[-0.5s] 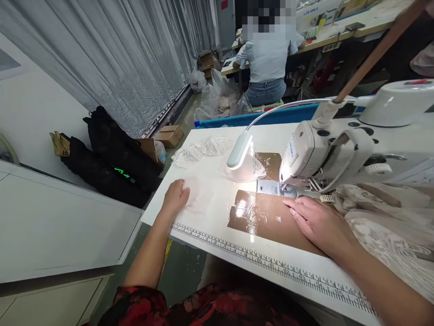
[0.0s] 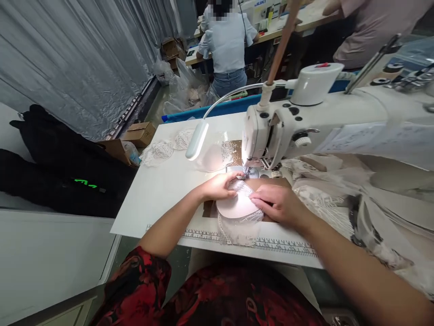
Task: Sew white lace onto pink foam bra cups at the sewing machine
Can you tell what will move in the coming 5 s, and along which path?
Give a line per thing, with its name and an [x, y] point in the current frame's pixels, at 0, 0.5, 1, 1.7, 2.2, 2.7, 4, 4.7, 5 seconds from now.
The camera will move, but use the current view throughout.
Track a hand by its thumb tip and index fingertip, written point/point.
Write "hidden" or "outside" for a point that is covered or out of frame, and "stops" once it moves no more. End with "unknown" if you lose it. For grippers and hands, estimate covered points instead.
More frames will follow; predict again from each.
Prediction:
pink foam bra cup with white lace: [239, 210] [242, 207] [244, 208] [237, 202] [234, 195] [232, 194] [232, 189] stops
left hand: [235, 193]/[245, 176] [238, 178]/[242, 173] [244, 194]/[247, 188] [241, 191]/[248, 176] [245, 201]/[248, 186] [242, 197]/[243, 187] [240, 189]/[249, 184] [240, 187]/[249, 180] [241, 186]/[250, 180]
right hand: [255, 199]/[250, 202] [254, 193]/[249, 189] [254, 191]/[251, 187] [253, 188]/[250, 181] [262, 182]/[254, 183] [262, 187]/[250, 188] [261, 187]/[250, 181] stops

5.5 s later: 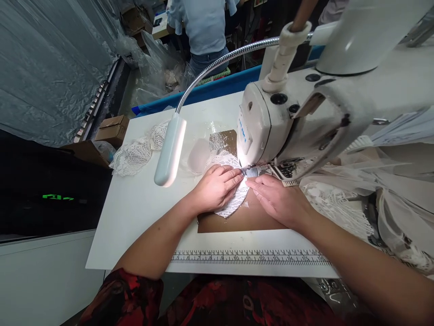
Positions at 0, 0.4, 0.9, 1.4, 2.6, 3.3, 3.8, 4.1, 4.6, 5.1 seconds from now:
pink foam bra cup with white lace: [225, 186] [223, 182] [222, 177] [222, 177] [220, 173] [217, 165] [213, 164] [215, 183] [219, 188] [222, 187]
left hand: [238, 189]/[245, 177] [235, 186]/[240, 174] [237, 199]/[244, 187] [238, 193]/[245, 182] [241, 196]/[243, 181] [235, 186]/[243, 178] [239, 194]/[235, 173] [237, 193]/[237, 182] [245, 197]/[244, 182] [247, 196]/[247, 181]
right hand: [259, 190]/[247, 185] [259, 188]/[245, 181] [260, 190]/[246, 186] [261, 190]/[247, 185] [261, 199]/[246, 194] [261, 190]/[246, 180] [261, 191]/[249, 183] [260, 196]/[249, 190] [255, 206]/[248, 203] [257, 205]/[251, 203]

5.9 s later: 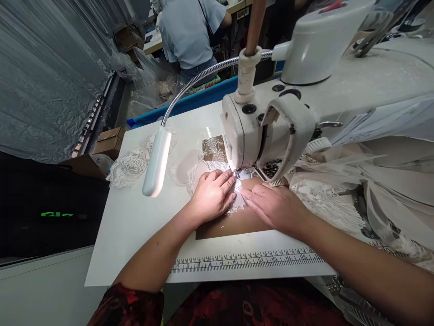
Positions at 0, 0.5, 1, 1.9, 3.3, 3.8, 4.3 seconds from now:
pink foam bra cup with white lace: [214, 183] [213, 179] [209, 173] [200, 171] [220, 217] [219, 226] [217, 226]
left hand: [236, 193]/[236, 179] [232, 189]/[234, 178] [227, 186]/[234, 180] [219, 181]/[220, 169] [216, 204]/[213, 177] [221, 206]/[221, 203] [221, 204]/[220, 204]
right hand: [250, 199]/[242, 191] [250, 199]/[243, 193] [249, 195]/[240, 188] [344, 216]/[323, 193] unknown

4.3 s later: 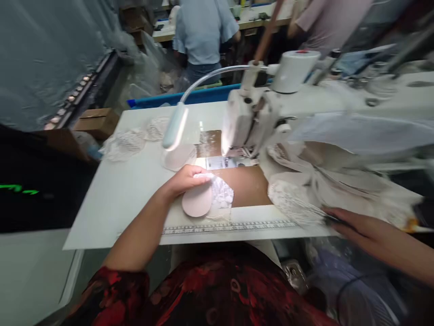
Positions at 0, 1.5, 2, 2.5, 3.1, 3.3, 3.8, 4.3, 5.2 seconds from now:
pink foam bra cup with white lace: [205, 197] [210, 198] [204, 207] [204, 206] [211, 211] [216, 212] stops
pink foam bra cup with white lace: [176, 158] [176, 158] [176, 158] [176, 158] [176, 158] [176, 158] [176, 158] [176, 158] [192, 164]
small black thread snips: hidden [310, 198] [226, 184] [223, 184] [226, 182] [222, 183] [224, 187] [225, 189] [215, 209]
left hand: [213, 179]/[210, 181] [215, 182]/[212, 185] [215, 187]/[218, 187] [216, 188]/[212, 192] [204, 193]/[213, 182] [205, 187]/[211, 172] [216, 191]/[214, 193] [218, 193]/[219, 195] [194, 167]/[194, 153]

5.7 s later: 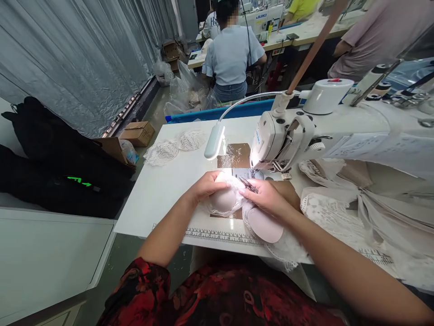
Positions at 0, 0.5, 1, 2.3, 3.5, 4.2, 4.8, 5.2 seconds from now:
pink foam bra cup with white lace: [225, 197] [228, 207] [228, 213] [228, 199] [232, 213] [215, 199] [192, 137] [192, 137]
small black thread snips: [248, 185] [247, 188] [249, 189] [249, 187] [250, 190] [280, 198] [275, 235] [272, 236]
left hand: [233, 185]/[232, 181] [239, 195]/[237, 186] [242, 194]/[241, 197] [222, 183]/[224, 174] [243, 191]/[242, 195] [224, 181]/[223, 181] [253, 277]/[258, 273] [269, 259]/[276, 272]
right hand: [240, 189]/[241, 191] [241, 191]/[240, 197] [248, 191]/[241, 188] [241, 189]/[239, 191] [246, 191]/[242, 188] [268, 204]/[268, 190] [264, 238]/[259, 225] [264, 242]/[258, 226]

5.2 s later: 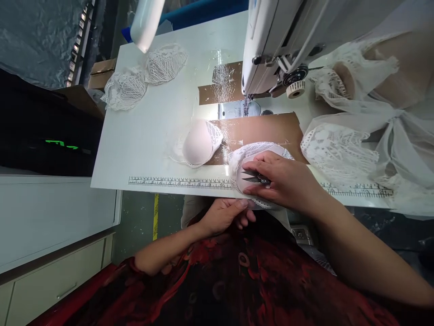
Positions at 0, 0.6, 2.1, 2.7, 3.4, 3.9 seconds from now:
pink foam bra cup with white lace: [256, 170] [259, 175] [108, 80] [126, 72] stops
small black thread snips: [257, 178] [269, 178] [236, 144] outside outside [409, 146]
bundle of lace pieces and foam cups: [370, 127] [370, 127] [370, 127] [420, 139] [410, 135] [363, 146]
left hand: [250, 200]/[256, 210] [241, 218]/[245, 226] [141, 98]/[133, 83] [402, 174]/[377, 161] [375, 69]/[360, 62] [363, 100]/[333, 94]
right hand: [247, 185]/[243, 170] [260, 178]/[254, 163] [236, 146]/[223, 142] outside outside/[424, 168] [398, 145]/[403, 127]

